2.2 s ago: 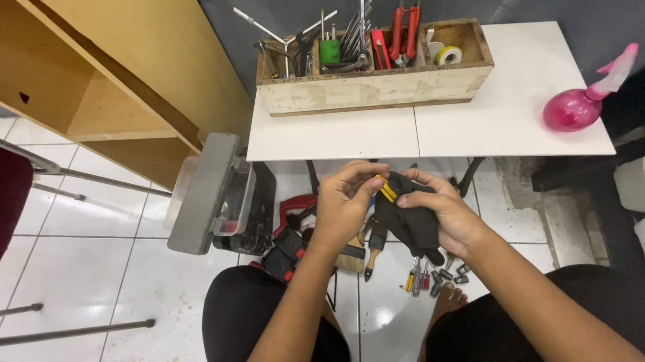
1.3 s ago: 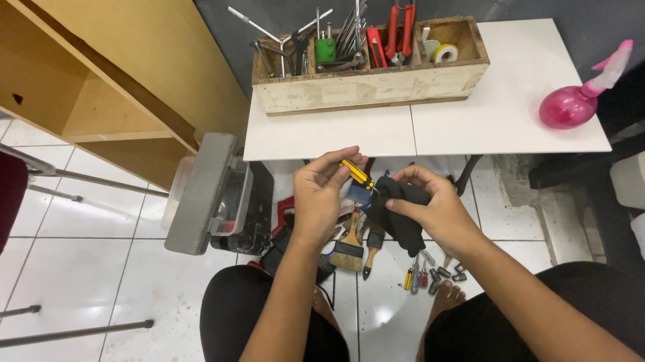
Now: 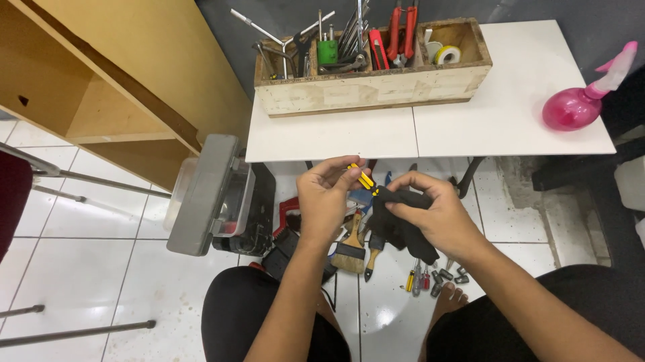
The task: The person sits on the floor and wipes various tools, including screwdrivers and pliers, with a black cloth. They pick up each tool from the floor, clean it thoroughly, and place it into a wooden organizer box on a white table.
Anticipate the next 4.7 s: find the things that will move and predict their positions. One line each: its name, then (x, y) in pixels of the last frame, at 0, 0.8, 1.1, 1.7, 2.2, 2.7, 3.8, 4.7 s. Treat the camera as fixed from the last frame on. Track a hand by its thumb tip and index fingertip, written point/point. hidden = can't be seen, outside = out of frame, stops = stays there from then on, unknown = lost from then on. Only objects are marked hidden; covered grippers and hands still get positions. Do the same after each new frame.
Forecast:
short yellow-handled screwdriver: (372, 188) (359, 189) (368, 190) (351, 183) (364, 185) (342, 180) (334, 180) (349, 186)
black cloth: (401, 216) (414, 202) (386, 224) (389, 224) (389, 225) (387, 226) (396, 235) (378, 231)
left hand: (364, 167)/(360, 156) (353, 156)/(341, 155) (368, 162)/(360, 164) (337, 151)/(329, 155) (352, 159)/(354, 152) (319, 155)/(314, 135) (313, 153)/(316, 141) (330, 157)/(336, 149)
right hand: (389, 210)/(384, 194) (407, 205)/(399, 189) (382, 203)/(379, 199) (376, 219)/(381, 203) (378, 212)/(384, 197) (380, 217)/(382, 198) (388, 226)/(384, 199) (367, 224)/(380, 187)

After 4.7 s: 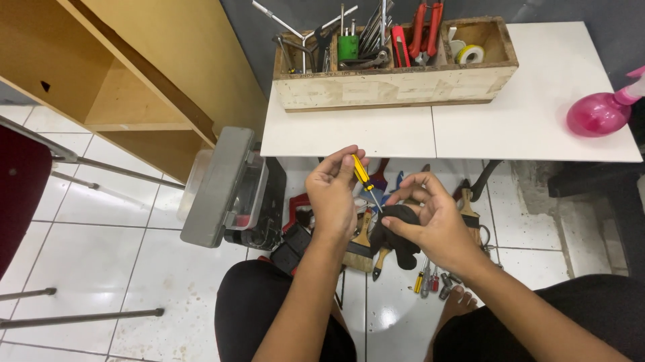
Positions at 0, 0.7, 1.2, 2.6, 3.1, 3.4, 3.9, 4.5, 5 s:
short yellow-handled screwdriver: (368, 185) (421, 238) (394, 209) (317, 34) (303, 50) (297, 57) (288, 68) stops
black cloth: (396, 231) (427, 178) (380, 155) (374, 211) hidden hidden hidden (342, 177) (377, 206)
left hand: (350, 155)/(357, 146) (439, 206)/(432, 187) (393, 173)/(383, 171) (376, 210)/(365, 222) (368, 224)/(369, 229) (372, 226)/(375, 226) (384, 206)/(371, 218) (355, 182)/(343, 173) (384, 213)/(377, 202)
right hand: (386, 224)/(400, 187) (434, 170)/(448, 158) (418, 176)/(424, 168) (326, 1)/(322, 15) (277, 47)/(288, 62) (276, 50)/(294, 64) (285, 37)/(295, 51) (367, 157)/(364, 166) (408, 210)/(414, 211)

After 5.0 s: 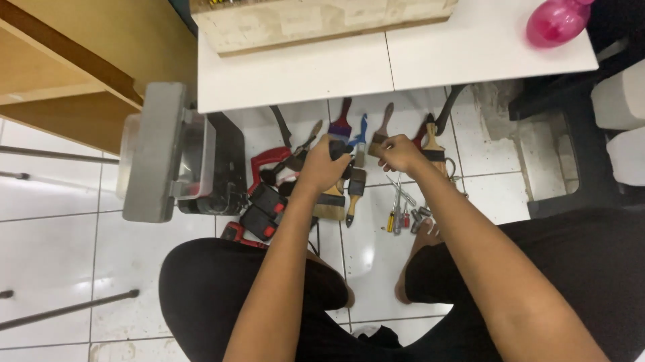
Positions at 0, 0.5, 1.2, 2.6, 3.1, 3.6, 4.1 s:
black cloth: (339, 150) (362, 215) (355, 206) (340, 139) (314, 128) (342, 128) (361, 84)
long yellow-handled screwdriver: (392, 213) (386, 216) (377, 220) (356, 167) (311, 172) (326, 185) (305, 186)
left hand: (347, 156)/(339, 146) (367, 215)/(357, 207) (358, 204)/(350, 202) (348, 119)/(352, 121) (286, 91)/(306, 118) (312, 122)/(324, 148) (304, 134)/(336, 140)
right hand: (374, 150)/(380, 150) (389, 209)/(393, 215) (373, 210)/(384, 217) (341, 132)/(349, 152) (334, 102)/(329, 112) (352, 116)/(343, 115) (400, 75)/(386, 51)

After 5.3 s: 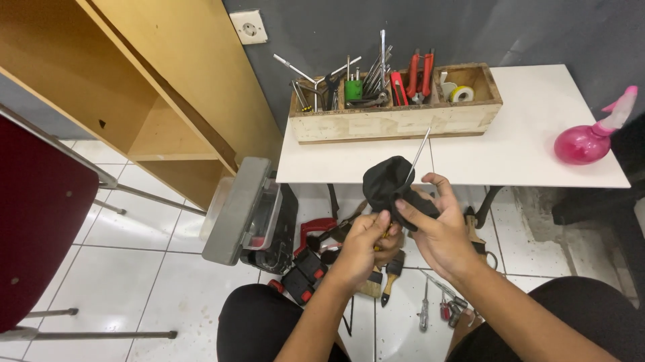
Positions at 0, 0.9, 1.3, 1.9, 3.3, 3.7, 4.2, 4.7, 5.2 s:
black cloth: (393, 188) (395, 191) (454, 152) (398, 188) (423, 183) (493, 145) (406, 189) (384, 220) (376, 236)
long yellow-handled screwdriver: (403, 191) (417, 172) (424, 217) (404, 180) (410, 222) (419, 232) (410, 227) (384, 222) (410, 260)
left hand: (388, 207)/(394, 233) (394, 211)/(395, 239) (418, 219)/(416, 247) (390, 207)/(409, 217) (411, 231)/(422, 232) (413, 237)/(429, 244) (408, 228)/(423, 230) (368, 194)/(377, 191) (354, 197)/(365, 205)
right hand: (399, 203)/(423, 183) (400, 194)/(404, 194) (471, 149)/(466, 144) (397, 199)/(408, 194) (419, 183)/(436, 188) (504, 139)/(516, 150) (398, 192)/(417, 189) (382, 229)/(386, 225) (366, 230)/(378, 222)

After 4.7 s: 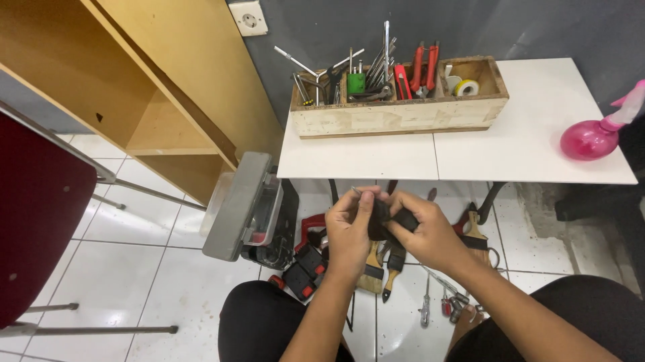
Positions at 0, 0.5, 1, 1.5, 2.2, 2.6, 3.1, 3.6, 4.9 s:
black cloth: (388, 217) (380, 234) (383, 216) (430, 175) (467, 151) (439, 172) (492, 151) (428, 183) (376, 217)
long yellow-handled screwdriver: (388, 219) (415, 258) (405, 235) (430, 214) (407, 196) (420, 209) (429, 214) (416, 209) (363, 230)
left hand: (371, 190)/(381, 187) (357, 193)/(368, 201) (327, 184)/(355, 172) (426, 233)/(441, 246) (401, 211)/(414, 224) (412, 226)/(422, 243) (419, 229)/(429, 246) (411, 222)/(423, 240) (305, 182)/(309, 177)
right hand: (386, 226)/(390, 222) (370, 228)/(382, 219) (383, 220)/(394, 214) (429, 171)/(447, 177) (476, 154)/(487, 140) (428, 178)/(453, 176) (491, 142)/(504, 148) (422, 187)/(433, 179) (368, 232)/(378, 224)

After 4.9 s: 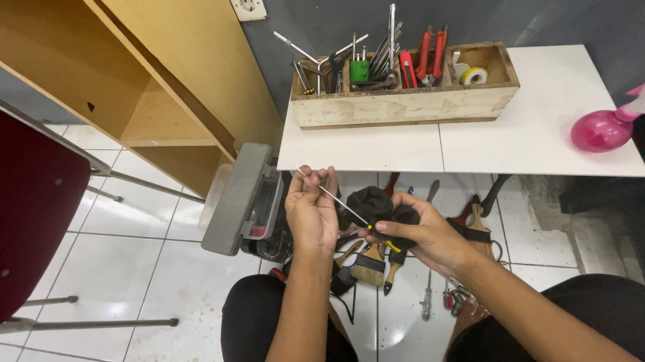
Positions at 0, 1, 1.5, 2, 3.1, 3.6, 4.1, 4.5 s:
black cloth: (381, 212) (385, 223) (400, 211) (415, 203) (430, 193) (398, 215) (402, 228) (400, 226)
long yellow-handled screwdriver: (367, 225) (358, 220) (368, 202) (339, 199) (420, 196) (398, 223) (391, 234) (384, 227)
left hand: (306, 175)/(311, 170) (301, 176)/(295, 172) (348, 174)/(355, 170) (313, 171)/(318, 163) (412, 206)/(420, 234) (379, 178)/(396, 163) (333, 173)/(337, 179) (323, 170)/(321, 180)
right hand: (373, 228)/(384, 219) (373, 243)/(387, 235) (374, 229)/(390, 222) (403, 218)/(415, 214) (414, 191)/(440, 195) (398, 230)/(404, 225) (396, 214)/(391, 208) (383, 228)/(390, 214)

